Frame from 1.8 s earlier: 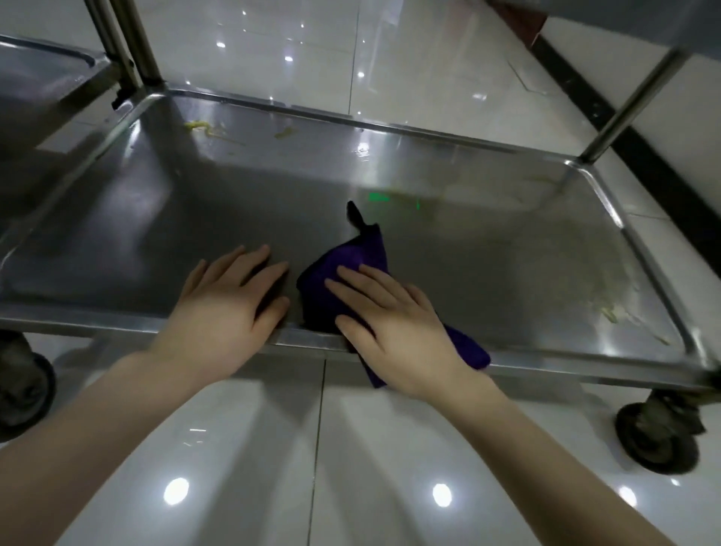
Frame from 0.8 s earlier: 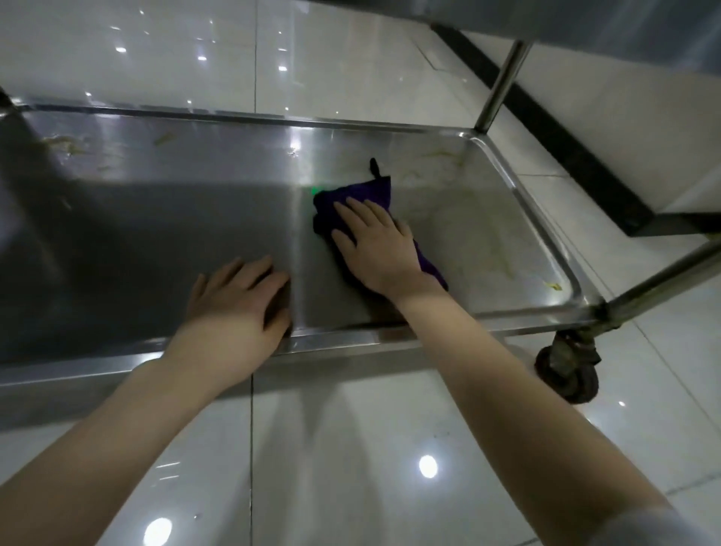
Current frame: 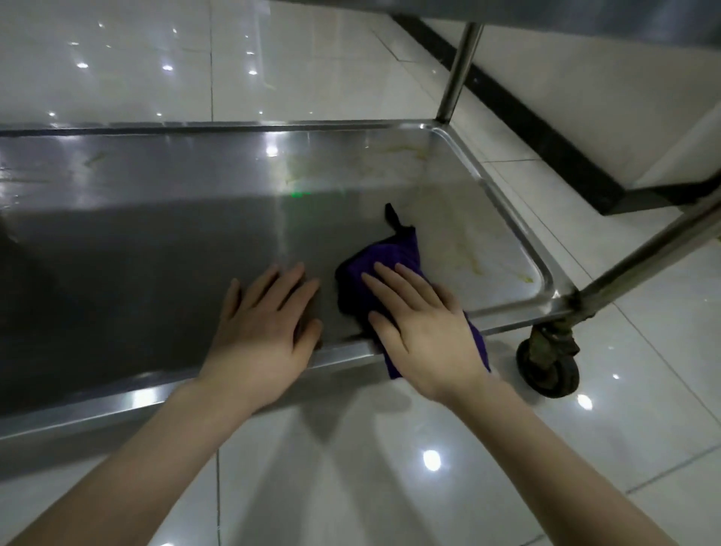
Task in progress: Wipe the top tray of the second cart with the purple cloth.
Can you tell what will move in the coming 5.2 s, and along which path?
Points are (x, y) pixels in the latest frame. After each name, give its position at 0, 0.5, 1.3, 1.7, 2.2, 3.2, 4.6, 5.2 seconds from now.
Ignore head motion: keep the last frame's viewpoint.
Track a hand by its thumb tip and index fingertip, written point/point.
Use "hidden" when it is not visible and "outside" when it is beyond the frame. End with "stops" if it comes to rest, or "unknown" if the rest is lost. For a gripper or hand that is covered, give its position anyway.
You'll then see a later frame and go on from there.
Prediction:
purple cloth: (400, 295) (416, 241) (474, 247) (515, 265) (409, 206) (482, 233) (348, 227) (126, 231)
left hand: (315, 317)/(316, 279) (325, 305)/(322, 268) (326, 305)/(324, 268) (325, 311)/(323, 273) (325, 301)/(318, 272) (51, 335)/(43, 307) outside outside
right hand: (372, 311)/(365, 274) (393, 242)/(395, 213) (456, 255)/(452, 225) (496, 277)/(496, 246) (382, 207)/(386, 182) (456, 232)/(467, 217) (320, 230)/(340, 206) (105, 252)/(118, 212)

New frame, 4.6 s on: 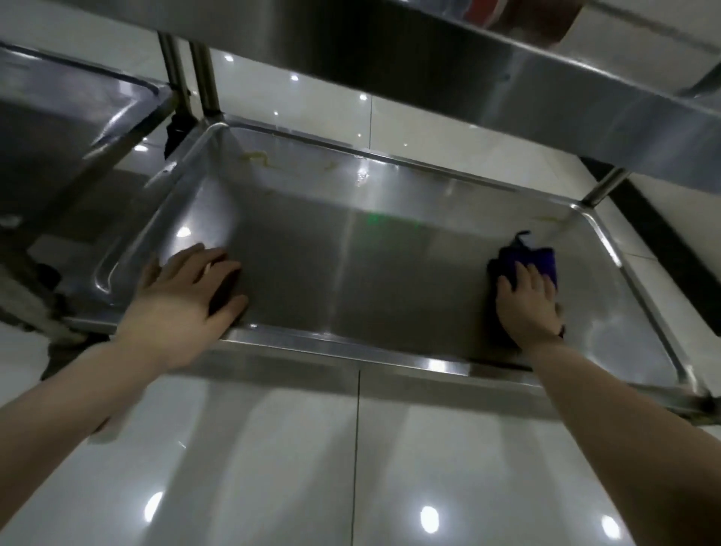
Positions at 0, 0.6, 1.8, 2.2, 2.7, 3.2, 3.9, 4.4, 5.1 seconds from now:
purple cloth: (524, 281) (364, 235) (140, 216) (203, 191) (369, 270) (338, 306) (464, 323) (657, 367) outside
left hand: (244, 298)/(236, 268) (182, 272)/(170, 231) (111, 236)/(103, 193) (104, 239)/(94, 190) (162, 261)/(161, 215) (283, 273)/(298, 243) (410, 349)/(403, 324) (415, 348)/(405, 325) (517, 495)/(508, 416)
right hand: (502, 277)/(517, 262) (350, 246)/(359, 219) (110, 259)/(90, 210) (174, 201)/(177, 175) (348, 279)/(353, 247) (315, 330)/(309, 292) (441, 345)/(437, 305) (628, 368)/(636, 339) (715, 541)/(633, 471)

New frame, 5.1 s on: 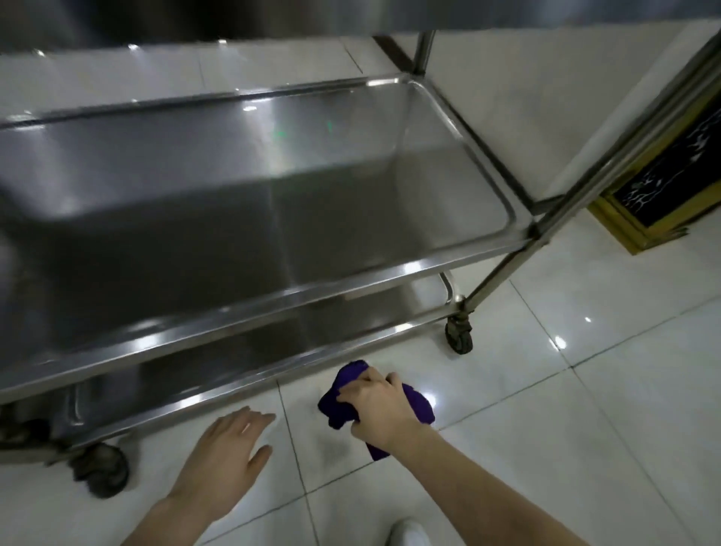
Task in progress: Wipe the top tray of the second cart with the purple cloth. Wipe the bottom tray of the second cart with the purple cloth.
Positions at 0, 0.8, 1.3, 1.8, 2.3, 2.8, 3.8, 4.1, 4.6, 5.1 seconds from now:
purple cloth: (370, 403) hidden outside outside outside outside outside outside (145, 27) (237, 207)

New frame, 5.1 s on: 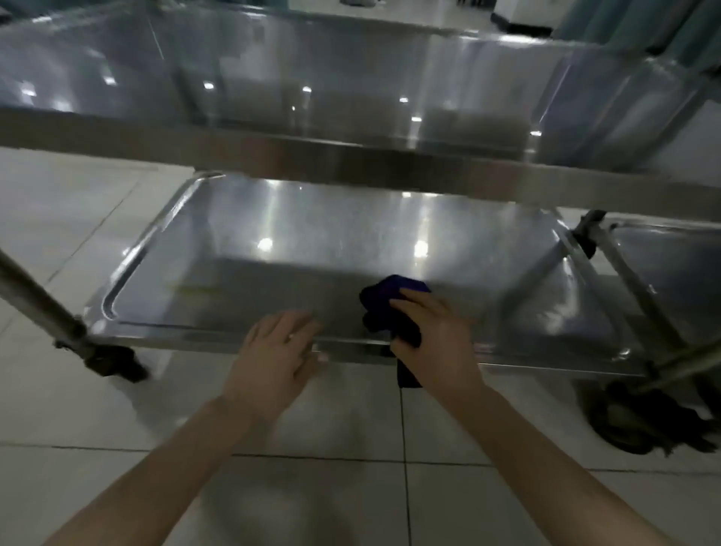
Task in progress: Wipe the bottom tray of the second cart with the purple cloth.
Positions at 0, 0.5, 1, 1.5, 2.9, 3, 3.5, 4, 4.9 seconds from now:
purple cloth: (406, 315) (414, 267) (461, 260) (506, 265) (590, 279) (606, 312) (570, 257) (583, 272) (371, 273)
left hand: (323, 351)/(314, 339) (330, 365)/(330, 343) (378, 340)/(382, 326) (449, 319)/(454, 293) (456, 325)/(450, 307) (455, 325)/(450, 308) (457, 323)/(449, 306) (454, 321)/(449, 306) (326, 340)/(311, 312)
right hand: (394, 342)/(392, 304) (387, 268)/(395, 247) (436, 259)/(442, 241) (484, 266)/(488, 247) (569, 276)/(582, 257) (581, 308)/(592, 287) (544, 253)/(556, 237) (558, 265)/(573, 252) (347, 291)/(343, 264)

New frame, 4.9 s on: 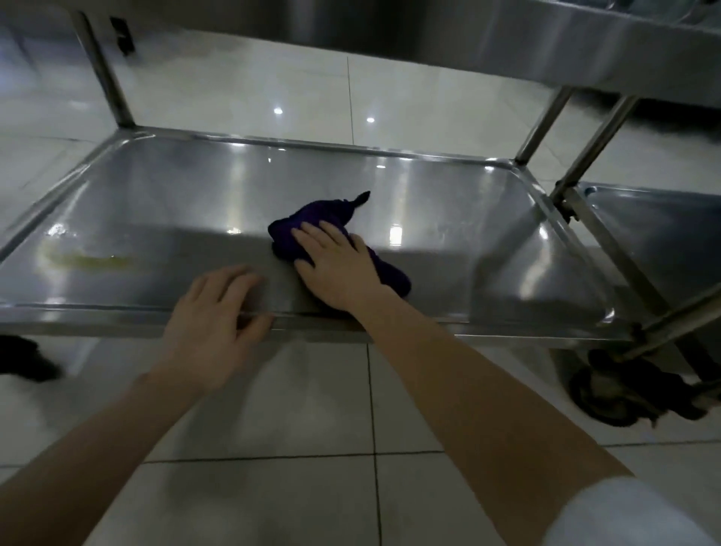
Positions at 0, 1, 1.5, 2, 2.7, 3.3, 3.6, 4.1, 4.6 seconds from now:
purple cloth: (329, 239) (430, 259) (125, 255) (278, 229) (205, 204) (127, 176) (58, 229) (126, 259) (129, 247)
left hand: (270, 313)/(255, 284) (151, 299)/(145, 267) (65, 295)/(22, 263) (68, 309)/outside (75, 312)/outside (86, 306)/outside (78, 314)/outside (79, 312)/(6, 221) (81, 309)/(52, 248)
right hand: (300, 260)/(297, 230) (400, 258)/(423, 237) (74, 274)/(86, 237) (239, 230)/(265, 208) (171, 215)/(180, 192) (90, 184)/(96, 163) (58, 259)/(26, 234) (128, 290)/(101, 265) (122, 281)/(101, 253)

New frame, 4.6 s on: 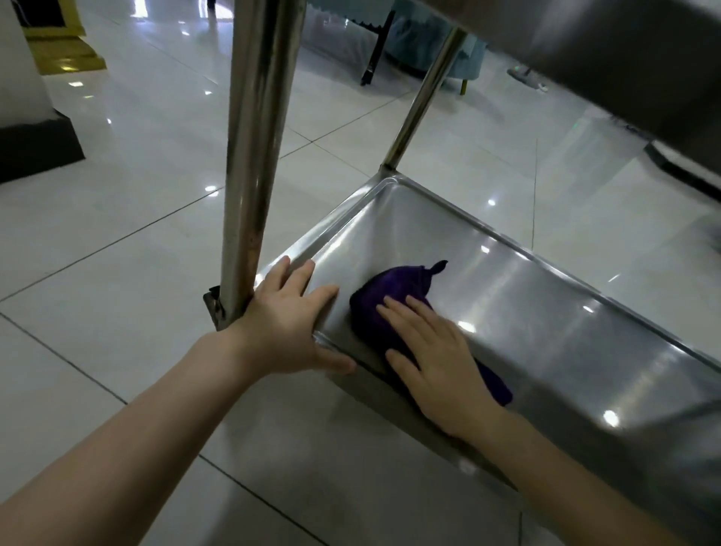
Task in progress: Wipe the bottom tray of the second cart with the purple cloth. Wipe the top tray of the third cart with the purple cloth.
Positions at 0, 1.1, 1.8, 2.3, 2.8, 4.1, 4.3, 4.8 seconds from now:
purple cloth: (410, 319) (676, 466) (580, 397) (387, 261) (542, 301) hidden hidden hidden
left hand: (354, 364)/(338, 278) (363, 382)/(338, 262) (360, 315)/(364, 264) (339, 267)/(335, 240) (353, 271)/(347, 245) unknown
right hand: (389, 348)/(379, 307) (648, 463)/(662, 442) (552, 395)/(570, 369) (361, 268)/(363, 240) (521, 299)/(534, 285) unknown

